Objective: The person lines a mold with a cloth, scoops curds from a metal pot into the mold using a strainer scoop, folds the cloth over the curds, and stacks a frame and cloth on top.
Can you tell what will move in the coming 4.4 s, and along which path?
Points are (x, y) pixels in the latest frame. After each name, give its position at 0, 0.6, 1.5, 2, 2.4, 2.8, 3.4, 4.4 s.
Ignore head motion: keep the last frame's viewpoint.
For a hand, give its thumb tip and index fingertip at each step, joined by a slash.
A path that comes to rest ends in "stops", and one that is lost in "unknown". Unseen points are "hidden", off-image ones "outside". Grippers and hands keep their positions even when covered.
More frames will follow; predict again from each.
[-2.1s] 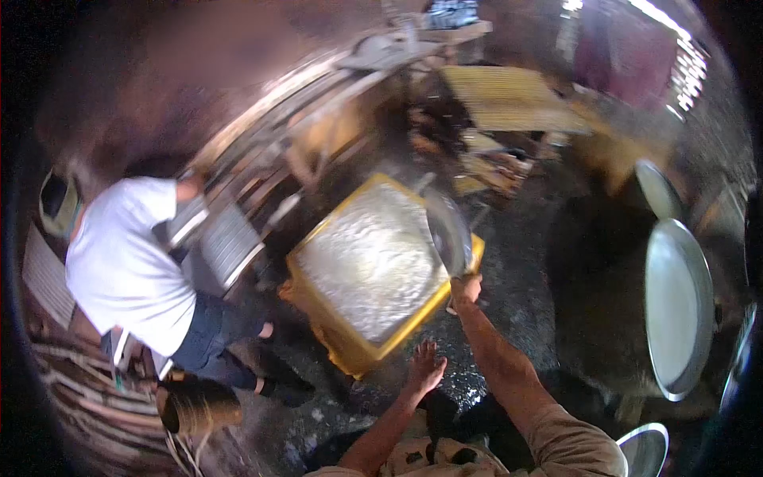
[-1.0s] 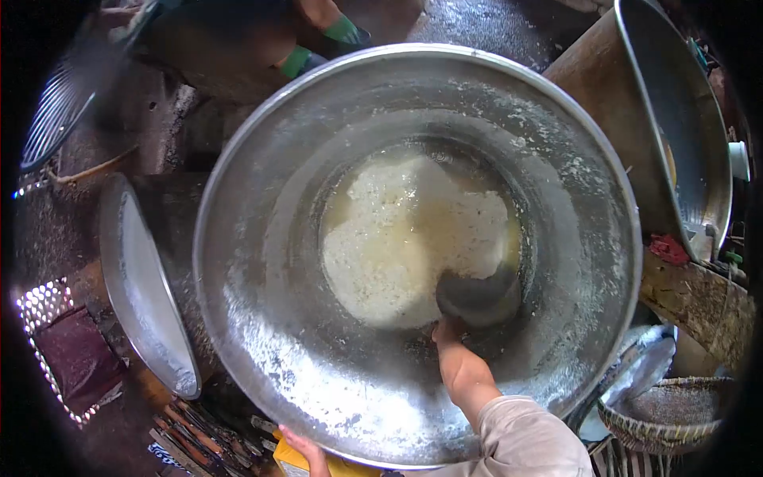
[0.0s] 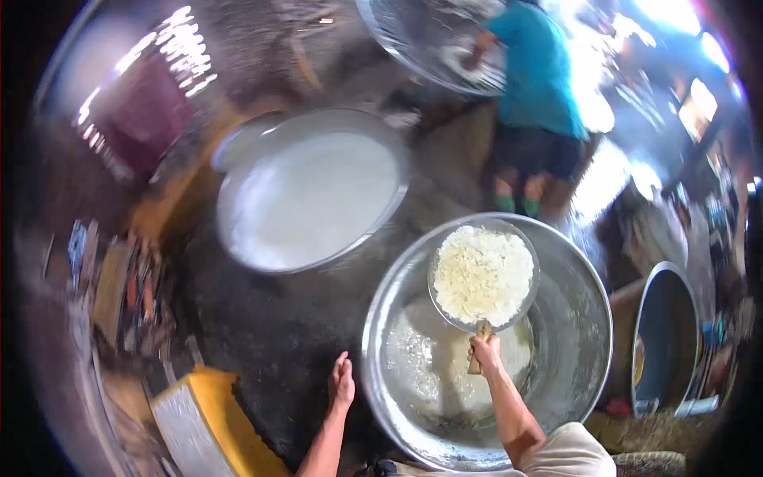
metal strainer scoop with wooden handle: (483, 277) (241, 420) (213, 460) (165, 407) (385, 330) (536, 341) (476, 381) (310, 428)
left hand: (342, 361)/(343, 355) (265, 463)/(257, 462) outside (257, 462)/(251, 458) (369, 380)/(368, 374) (410, 349)/(392, 349) (406, 347)/(391, 352) (290, 465)/(279, 463)
right hand: (471, 341)/(473, 341) (287, 458)/(287, 456) (235, 465)/(239, 466) (200, 423)/(198, 410) (430, 376)/(438, 369) (549, 367)/(552, 369) (498, 405)/(499, 402) (365, 462)/(366, 462)

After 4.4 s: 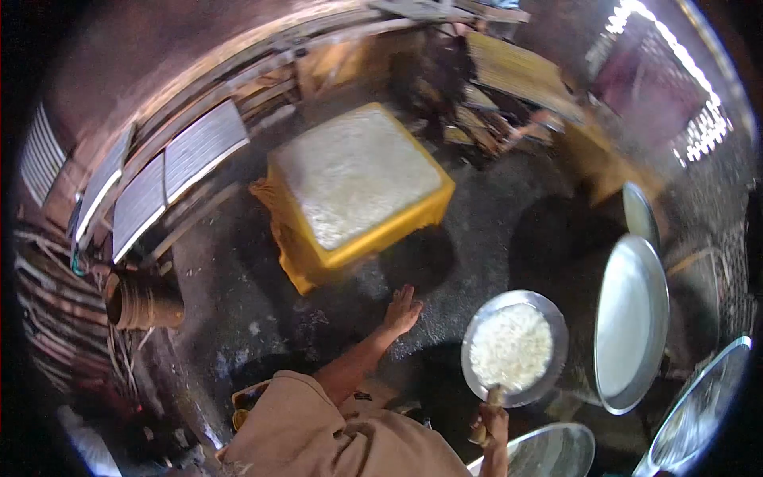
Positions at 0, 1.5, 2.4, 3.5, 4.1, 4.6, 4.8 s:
metal strainer scoop with wooden handle: (514, 349) (508, 230) hidden hidden hidden hidden hidden
left hand: (419, 301)/(412, 284) (373, 266)/(366, 256) (393, 286)/(389, 284) (306, 226)/(311, 231) (304, 234)/(307, 237) (352, 257)/(358, 262) (360, 261)/(365, 262)
right hand: (483, 402)/(482, 402) (517, 278)/(531, 270) (533, 423)/(536, 409) (435, 163)/(436, 171) (436, 175)/(438, 181) (440, 222)/(437, 229) (431, 234)/(429, 240)

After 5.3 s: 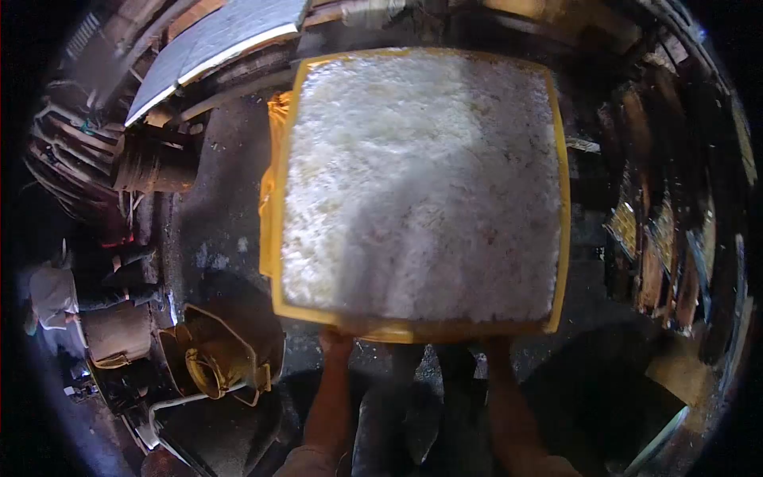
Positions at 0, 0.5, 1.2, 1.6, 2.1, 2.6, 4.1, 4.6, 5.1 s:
yellow cloth: (415, 209) (382, 295) (423, 197) (415, 194) (420, 292) (462, 181) (522, 105) (427, 140) (420, 179)
left hand: (328, 319)/(337, 311) (137, 334)/(138, 316) (260, 124)/(262, 126) (198, 192)/(199, 197) (251, 390)/(251, 382) (474, 191)/(478, 175) outside (337, 53)/(338, 53) (365, 377)/(364, 365)
right hand: (508, 317)/(497, 325) (684, 354)/(677, 343) (606, 155)/(604, 149) (648, 240)/(645, 242) (555, 417)/(555, 418) (574, 262)/(583, 255) (571, 471)/(593, 458) (342, 404)/(368, 395) (373, 389)/(379, 376)

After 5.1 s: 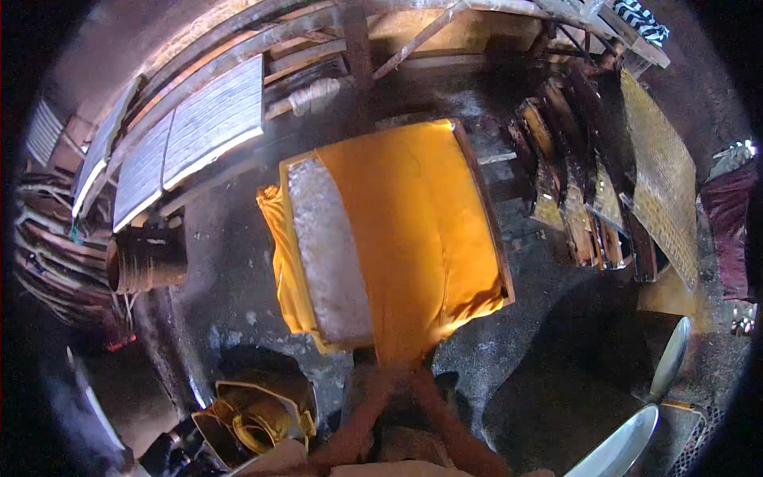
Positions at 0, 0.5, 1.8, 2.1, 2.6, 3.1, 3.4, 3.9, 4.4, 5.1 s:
yellow cloth: (393, 238) (399, 244) (329, 250) (337, 231) (377, 237) (378, 236) (380, 238) (390, 239) (397, 233) (390, 238)
woven bamboo mat: (659, 179) (659, 179) (659, 179) (659, 179) (659, 179) (659, 179) (659, 179) (659, 179) (659, 179) (660, 201)
left hand: (397, 373)/(394, 367) (358, 377)/(360, 377) (268, 356)/(270, 352) (282, 392)/(273, 384) (424, 370)/(404, 363) (444, 371)/(439, 362) (460, 367)/(453, 355) (469, 366)/(466, 353) (448, 368)/(440, 349) (663, 229)/(653, 224)
right hand: (406, 375)/(407, 367) (475, 352)/(476, 352) (243, 163)/(245, 166) (267, 116)/(268, 105) (381, 150)/(388, 140) (408, 93)/(415, 86) (437, 123)/(443, 119) (463, 341)/(468, 335) (500, 327)/(503, 329) (702, 317)/(696, 303)

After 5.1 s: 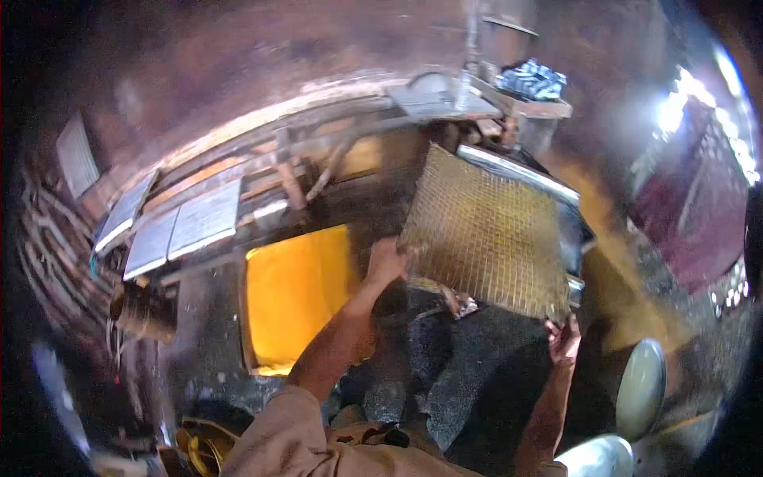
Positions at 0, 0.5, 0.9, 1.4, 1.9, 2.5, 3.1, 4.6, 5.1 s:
yellow cloth: (304, 298) (304, 298) (304, 298) (304, 298) (276, 344) (240, 333) (267, 286) (250, 190) (242, 236)
woven bamboo mat: (486, 236) (306, 259) (321, 303) (326, 307) (326, 297) stops
left hand: (408, 246)/(403, 247) (236, 324)/(234, 328) (259, 356)/(249, 347) (263, 360)/(264, 363) (300, 383)/(298, 377) (241, 361)/(253, 357) (258, 294)/(267, 296) (249, 239)/(248, 235) (266, 291)/(266, 286)
right hand: (570, 318)/(562, 308) (356, 296)/(362, 287) (361, 323)/(368, 321) (370, 350)/(385, 345) (351, 371)/(357, 365) (369, 333)/(358, 333) (327, 279)/(335, 271) (320, 217)/(323, 212) (323, 275)/(326, 272)

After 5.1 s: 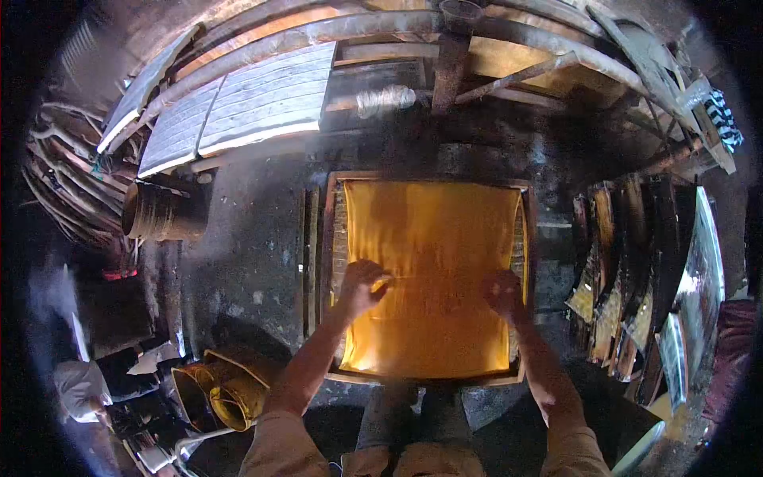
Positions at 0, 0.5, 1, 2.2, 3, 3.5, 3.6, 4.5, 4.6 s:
yellow cloth: (432, 277) (426, 304) (457, 313) (492, 396) hidden hidden hidden hidden hidden
dark square metal pressing tray: (695, 292) (695, 292) (695, 292) (614, 360) (429, 301) (423, 298) (423, 299) (454, 324) (454, 324)
left hand: (384, 283)/(388, 276) (388, 294)/(390, 292) (391, 331)/(391, 322) (512, 436)/(503, 433) (320, 349)/(316, 349) (330, 339)/(330, 335) (337, 343)/(332, 337) (601, 383)/(590, 359) (647, 390)/(636, 369)
right hand: (495, 281)/(496, 273) (500, 298)/(495, 292) (463, 342)/(467, 333) (630, 425)/(631, 416) (551, 349)/(546, 341) (524, 342)/(525, 338) (524, 343)/(525, 339) (547, 403)/(545, 394) (558, 409)/(557, 400)

